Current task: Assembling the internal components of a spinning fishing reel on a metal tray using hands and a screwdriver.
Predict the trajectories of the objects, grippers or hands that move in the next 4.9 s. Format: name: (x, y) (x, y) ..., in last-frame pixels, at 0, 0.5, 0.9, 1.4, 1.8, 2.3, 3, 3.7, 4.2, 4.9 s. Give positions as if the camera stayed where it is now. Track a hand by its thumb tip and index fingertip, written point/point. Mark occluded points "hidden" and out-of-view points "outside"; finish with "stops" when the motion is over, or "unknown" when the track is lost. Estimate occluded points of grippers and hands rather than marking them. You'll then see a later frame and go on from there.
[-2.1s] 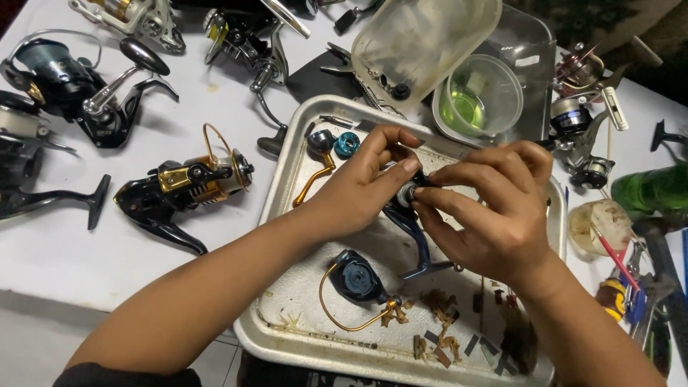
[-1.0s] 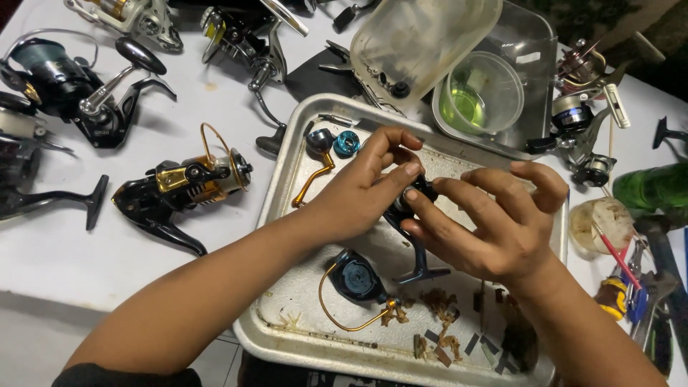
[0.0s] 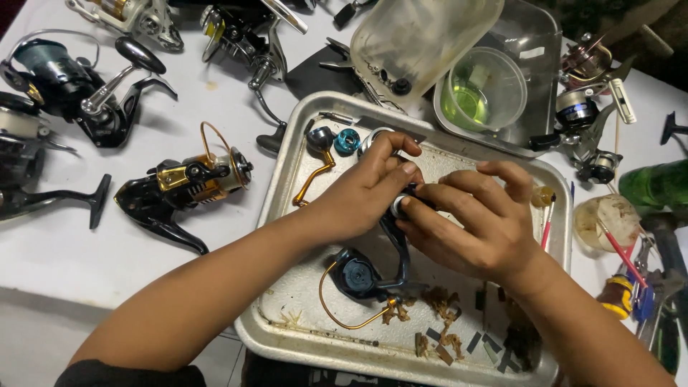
dark blue spinning reel body: (398, 225) (397, 224) (397, 225) (401, 220) (399, 224) (402, 218) (404, 212) (403, 207) (402, 208) (400, 216)
left hand: (411, 167)/(417, 156) (415, 167)/(420, 157) (415, 168)/(422, 159) (416, 166)/(420, 154) (412, 165)/(419, 155) (411, 161)/(415, 154) (395, 171)/(412, 148) (393, 178)/(410, 146) (394, 176)/(408, 145) (397, 176)/(412, 151)
right hand: (398, 216)/(407, 204) (402, 219)/(405, 204) (407, 213)/(407, 209) (424, 214)/(433, 190) (400, 220)/(411, 200) (409, 210)/(415, 188) (409, 200)/(418, 182) (413, 193)/(420, 182) (408, 195)/(420, 181) (404, 210)/(416, 183)

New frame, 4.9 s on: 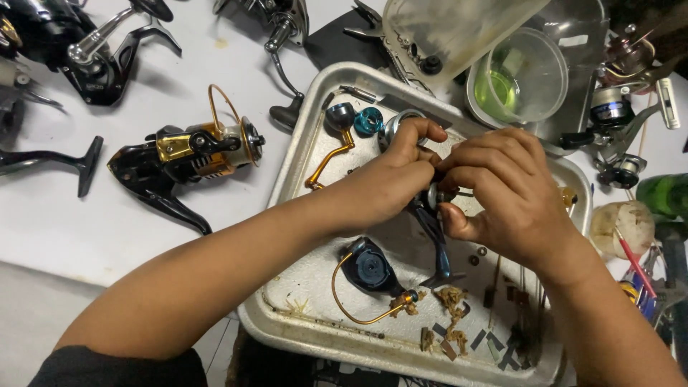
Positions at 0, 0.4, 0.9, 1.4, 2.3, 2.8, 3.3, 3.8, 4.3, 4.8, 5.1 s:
dark blue spinning reel body: (427, 213) (428, 213) (427, 219) (425, 218) (426, 220) (422, 228) (434, 203) (430, 176) (453, 191) (471, 218) (457, 185)
left hand: (429, 169)/(444, 141) (431, 166)/(442, 141) (437, 172)/(444, 141) (436, 169)/(443, 142) (433, 175)/(442, 145) (432, 177)/(441, 146) (431, 185)/(442, 130) (417, 159)/(419, 102) (425, 138)/(419, 75) (458, 216)/(462, 184) (453, 184)/(452, 165)
right hand: (434, 207)/(449, 178) (436, 200)/(448, 176) (434, 211)/(444, 180) (438, 216)/(443, 183) (429, 215)/(443, 186) (428, 221)/(440, 197) (453, 206)/(460, 178) (499, 216)/(523, 151) (541, 179)/(564, 123) (510, 137)/(520, 35) (547, 152)/(561, 104)

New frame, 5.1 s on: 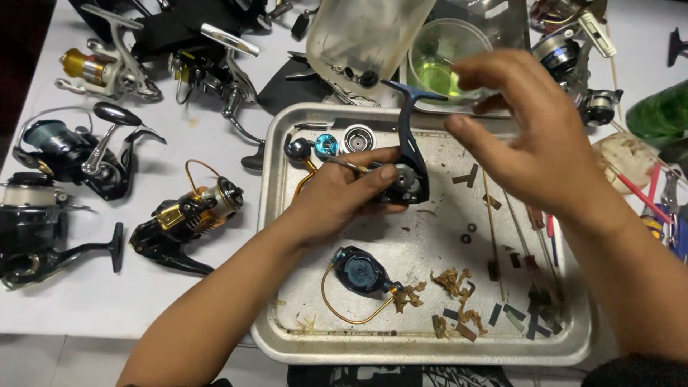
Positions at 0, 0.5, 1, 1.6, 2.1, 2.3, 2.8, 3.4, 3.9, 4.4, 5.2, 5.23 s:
dark blue spinning reel body: (405, 170) (405, 164) (403, 165) (409, 168) (408, 170) (410, 169) (408, 169) (408, 169) (414, 178) (418, 181) (389, 142) (387, 138)
left hand: (392, 170)/(403, 154) (389, 168)/(396, 150) (386, 162)/(396, 156) (391, 179)/(398, 155) (390, 175)/(400, 161) (390, 176)/(398, 157) (399, 187)/(397, 151) (398, 185)/(395, 138) (408, 202)/(403, 150) (419, 215)/(405, 135) (387, 162)/(358, 107) (384, 158)/(354, 104)
right hand: (447, 119)/(450, 76) (428, 196)/(435, 176) (415, 197)/(423, 184) (423, 201)/(433, 184) (428, 199)/(421, 197) (433, 196)/(423, 197) (453, 179)/(459, 165) (468, 168)/(478, 158) (421, 198)/(432, 185) (420, 195)/(434, 187) (526, 145)/(541, 144) (535, 139)/(552, 140)

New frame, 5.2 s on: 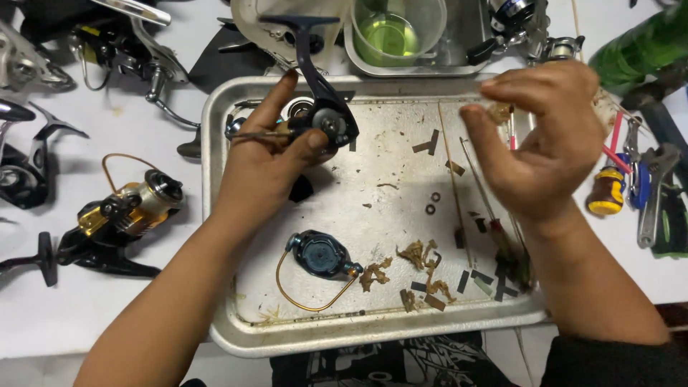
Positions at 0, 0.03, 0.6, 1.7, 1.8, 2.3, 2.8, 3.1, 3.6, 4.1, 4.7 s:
dark blue spinning reel body: (328, 113) (325, 109) (283, 90) (310, 101) (310, 100) (323, 107) (330, 116) (328, 115) (337, 122) (337, 125) (342, 128)
crumpled brown greasy scrap: hidden hidden hidden (511, 236) (508, 235) (480, 253) (470, 251) (451, 255) (440, 289) stops
left hand: (323, 135)/(293, 76) (319, 132)/(287, 72) (268, 105)/(234, 45) (298, 120)/(262, 55) (298, 121)/(257, 60) (313, 126)/(282, 61) (318, 138)/(287, 65) (312, 137)/(291, 66) (324, 144)/(299, 65) (311, 143)/(303, 65) (325, 147)/(304, 65)
right hand: (470, 103)/(488, 100) (480, 95)/(498, 95) (446, 193)/(449, 182) (531, 230)/(523, 231) (528, 236)/(517, 216) (486, 262)/(493, 258) (475, 264)/(480, 257) (462, 279)/(461, 267) (448, 287)/(462, 284) (481, 260)/(472, 265) (528, 218)/(533, 228)

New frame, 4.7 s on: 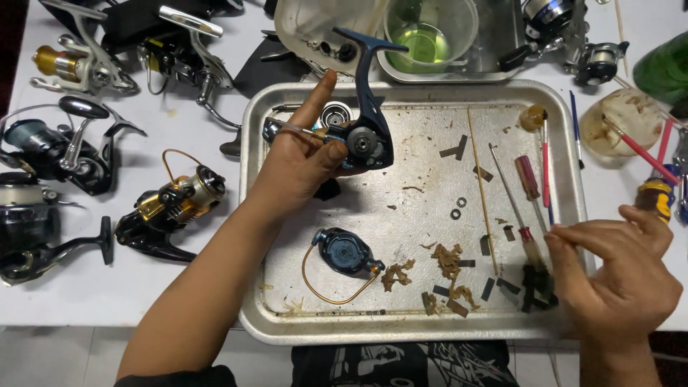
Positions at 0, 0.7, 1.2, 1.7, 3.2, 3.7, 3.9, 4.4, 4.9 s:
dark blue spinning reel body: (367, 131) (324, 103) (269, 84) (240, 77) (295, 91) (299, 93) stops
dark reel side cover: (328, 190) (328, 190) (328, 190) (308, 187) (473, 184) (469, 191) (468, 190) (469, 191) (462, 187)
left hand: (349, 148)/(334, 73) (298, 115)/(274, 62) (229, 94)/(236, 42) (194, 87)/(213, 45) (276, 103)/(244, 47) (293, 102)/(250, 47) (294, 101)/(247, 48) (297, 102)/(251, 49) (297, 107)/(253, 48)
right hand: (553, 227)/(559, 238) (583, 183)/(598, 151) (422, 116)/(420, 108) (323, 203)/(309, 162) (466, 202)/(475, 157) (461, 211)/(469, 164) (461, 211)/(470, 165) (462, 210)/(471, 165) (461, 208)/(464, 193)

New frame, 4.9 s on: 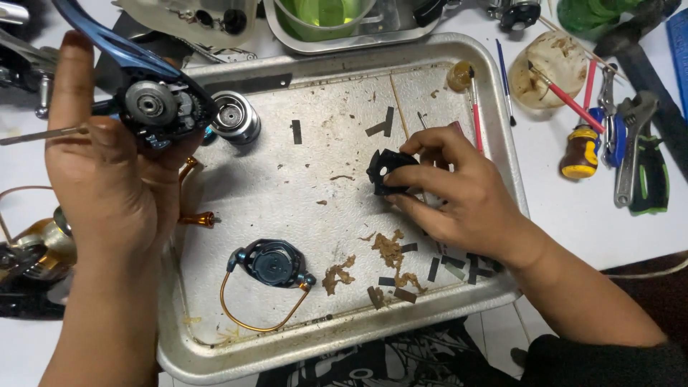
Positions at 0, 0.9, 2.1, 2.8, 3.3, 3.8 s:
dark blue spinning reel body: (156, 95) (163, 94) (210, 119) (247, 119) (263, 132) (267, 138)
dark reel side cover: (391, 172) (424, 136) (307, 97) (266, 116) (227, 169) (229, 180)
left hand: (110, 132)/(75, 35) (116, 125)/(88, 43) (154, 141)/(227, 103) (204, 148)/(247, 96) (228, 165)/(259, 109) (233, 176)/(260, 111)
right hand: (392, 196)/(392, 180) (422, 167)/(423, 125) (370, 127)/(357, 50) (319, 144)/(322, 66) (283, 183)/(279, 115) (282, 188)/(278, 130)

